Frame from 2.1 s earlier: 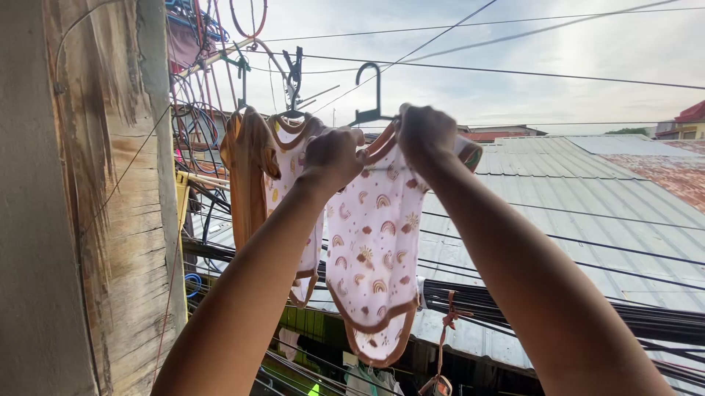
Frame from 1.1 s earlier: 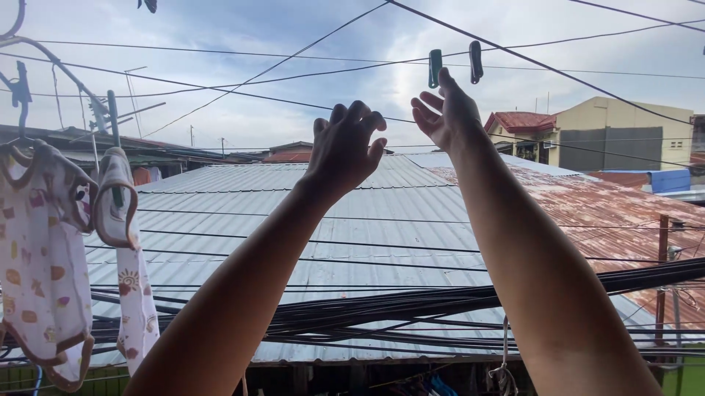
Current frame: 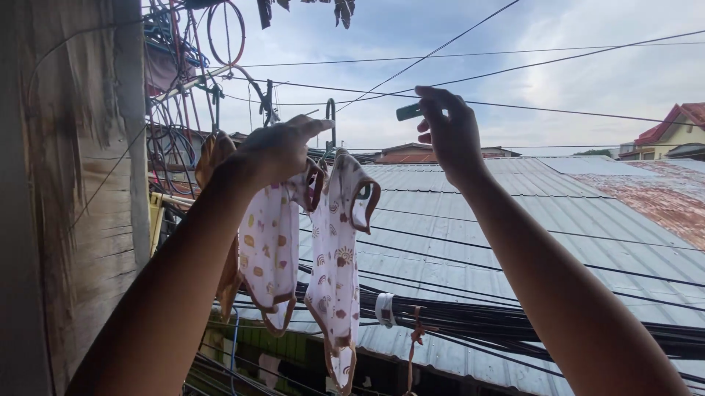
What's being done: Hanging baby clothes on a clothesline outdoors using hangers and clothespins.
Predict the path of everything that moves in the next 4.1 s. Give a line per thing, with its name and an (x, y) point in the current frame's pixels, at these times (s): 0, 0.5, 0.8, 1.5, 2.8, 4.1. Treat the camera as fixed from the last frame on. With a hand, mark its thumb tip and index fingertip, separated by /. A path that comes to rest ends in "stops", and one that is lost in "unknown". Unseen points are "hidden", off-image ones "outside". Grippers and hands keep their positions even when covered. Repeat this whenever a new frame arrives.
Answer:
rainbow-print onesie on green hanger: (336, 253) (322, 258) (328, 252) (322, 256) (359, 269) hidden
green clothespin: (410, 111) (332, 78) (322, 85) (321, 89) hidden hidden
left hand: (298, 148)/(329, 120) (369, 165)/(378, 155) (373, 160)/(379, 154) (376, 164)/(384, 156) (533, 262)/(536, 212) unknown
right hand: (423, 103)/(416, 89) (336, 66)/(333, 57) (322, 67)/(321, 67) (348, 112)/(341, 94) (602, 294)/(571, 256) unknown

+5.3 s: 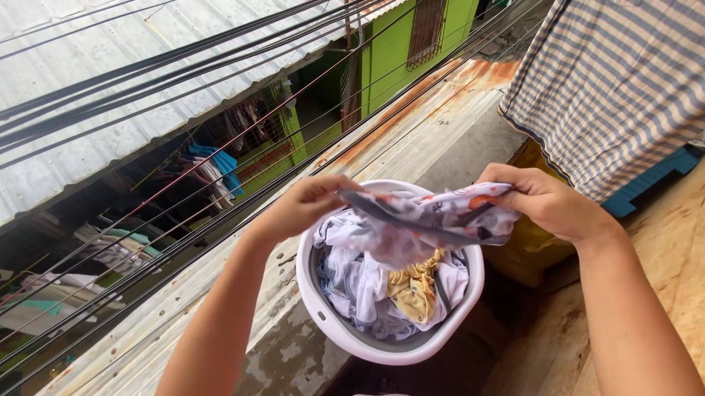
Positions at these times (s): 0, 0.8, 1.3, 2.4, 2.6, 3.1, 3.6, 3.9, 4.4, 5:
animal-print onesie with gray trim: (424, 220) (414, 222) (401, 192) (420, 246) (422, 244) (464, 277) stops
left hand: (348, 195)/(359, 195) (343, 203)/(345, 179) (354, 147)/(341, 134) (415, 254)/(401, 216) (414, 253)/(402, 221) (518, 205)/(524, 173) unknown
right hand: (486, 200)/(473, 207) (498, 193)/(497, 195) (526, 151)/(535, 140) (425, 265)/(431, 230) (429, 266)/(434, 231) (542, 233)/(548, 190) unknown

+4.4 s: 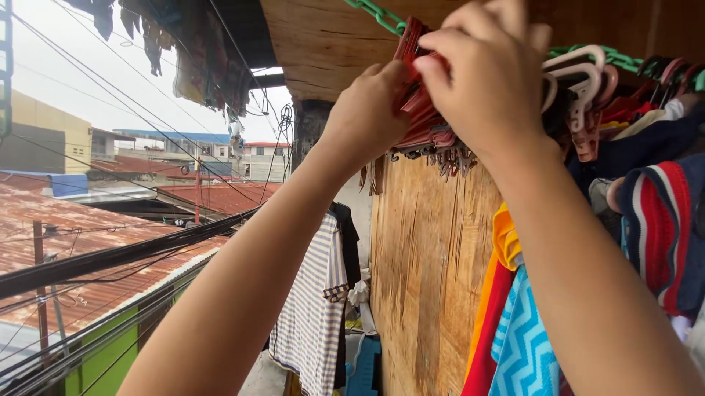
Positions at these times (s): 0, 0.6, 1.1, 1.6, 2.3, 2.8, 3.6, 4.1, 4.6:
red plastic hanger: (412, 82) (364, 82) (328, 75) (366, 131) (300, 200) (276, 311) (314, 362) (326, 382) outside
pink plastic hanger: (403, 77) (303, 58) (300, 75) (340, 85) (359, 89) hidden hidden hidden hidden
left hand: (400, 117)/(403, 79) (297, 66)/(299, 65) (286, 86)/(288, 76) (326, 143)/(310, 90) (269, 215)/(266, 193) (211, 342)/(213, 315) outside outside outside
right hand: (427, 63)/(430, 50) (396, 82)/(398, 77) (355, 112)/(364, 102) (439, 178)/(430, 154) (393, 254)/(382, 213) (362, 337)/(349, 316) (359, 385)/(354, 373) outside/(362, 391) outside

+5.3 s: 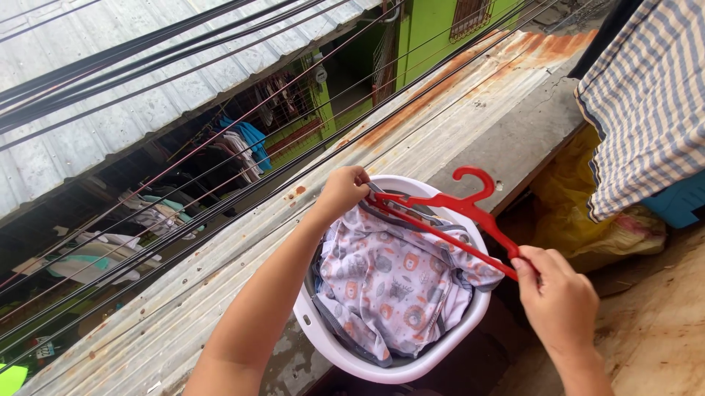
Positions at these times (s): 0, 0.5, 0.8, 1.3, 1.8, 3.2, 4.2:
animal-print onesie with gray trim: (394, 280) (399, 283) (406, 283) (399, 273) (398, 272) (155, 235) outside
red plastic hanger: (457, 208) (442, 195) (424, 181) (420, 177) (408, 195) outside outside
left hand: (365, 187)/(367, 184) (390, 190)/(388, 189) (380, 187)/(376, 182) (375, 188)/(373, 182) (361, 197)/(361, 187) outside outside
right hand: (518, 258)/(522, 250) (484, 241)/(486, 234) (528, 224)/(533, 211) (466, 234)/(453, 218) (495, 222)/(483, 208) (219, 124)/(227, 99) outside

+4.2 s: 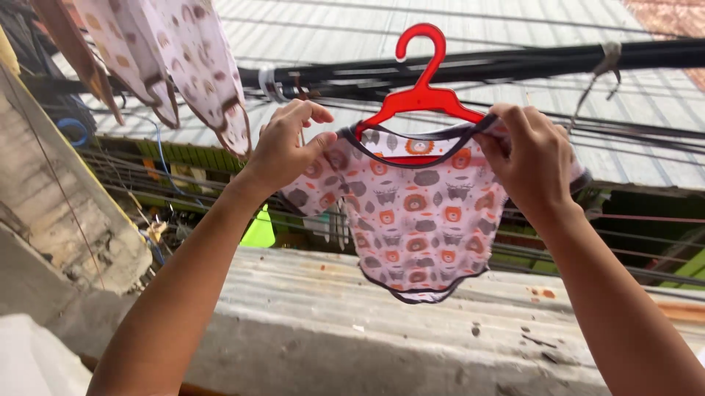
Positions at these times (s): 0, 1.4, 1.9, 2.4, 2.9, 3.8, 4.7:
animal-print onesie with gray trim: (419, 215) (245, 66) (220, 72) (220, 72) (235, 57) (228, 57) (239, 56)
red plastic hanger: (421, 101) outside outside outside outside outside outside
left hand: (332, 137)/(326, 120) outside outside outside outside outside outside
right hand: (477, 136)/(498, 110) outside outside outside outside outside outside

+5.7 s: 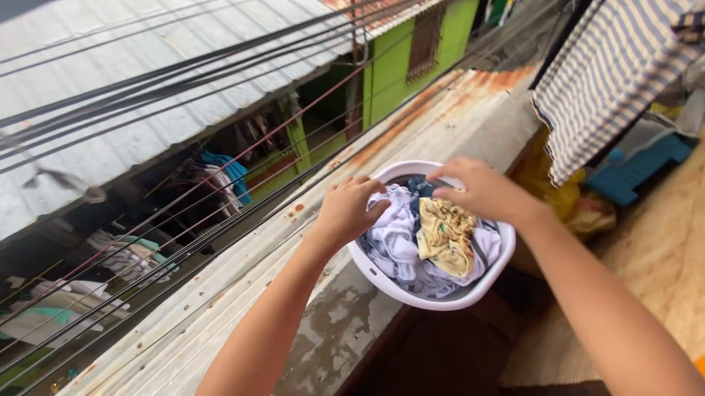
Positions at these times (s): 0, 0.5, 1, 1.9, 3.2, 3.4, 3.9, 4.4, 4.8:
bunch of yellow, navy and white baby clothes: (445, 231) (442, 200) (451, 184) (475, 161) (452, 251) (463, 250) (431, 245) (459, 237) (435, 240)
bunch of white baby clothes with yellow trim: (394, 233) (394, 233) (393, 258) (345, 258) (404, 247) (415, 252) (394, 291) (401, 244) (388, 267)
left hand: (389, 207)/(383, 195) (407, 278)/(402, 214) (394, 265)/(405, 248) (324, 242)/(327, 225) (426, 239)/(414, 224) (442, 252)/(416, 235) (383, 249)/(353, 252) (432, 257)/(420, 241) (392, 255)/(387, 240)
right hand: (436, 198)/(432, 180) (460, 210)/(457, 186) (483, 188)/(473, 161) (514, 161)/(514, 119) (463, 274)/(464, 241) (464, 255)/(466, 238) (452, 261)/(458, 237) (465, 242)/(457, 237) (446, 244)/(446, 231)

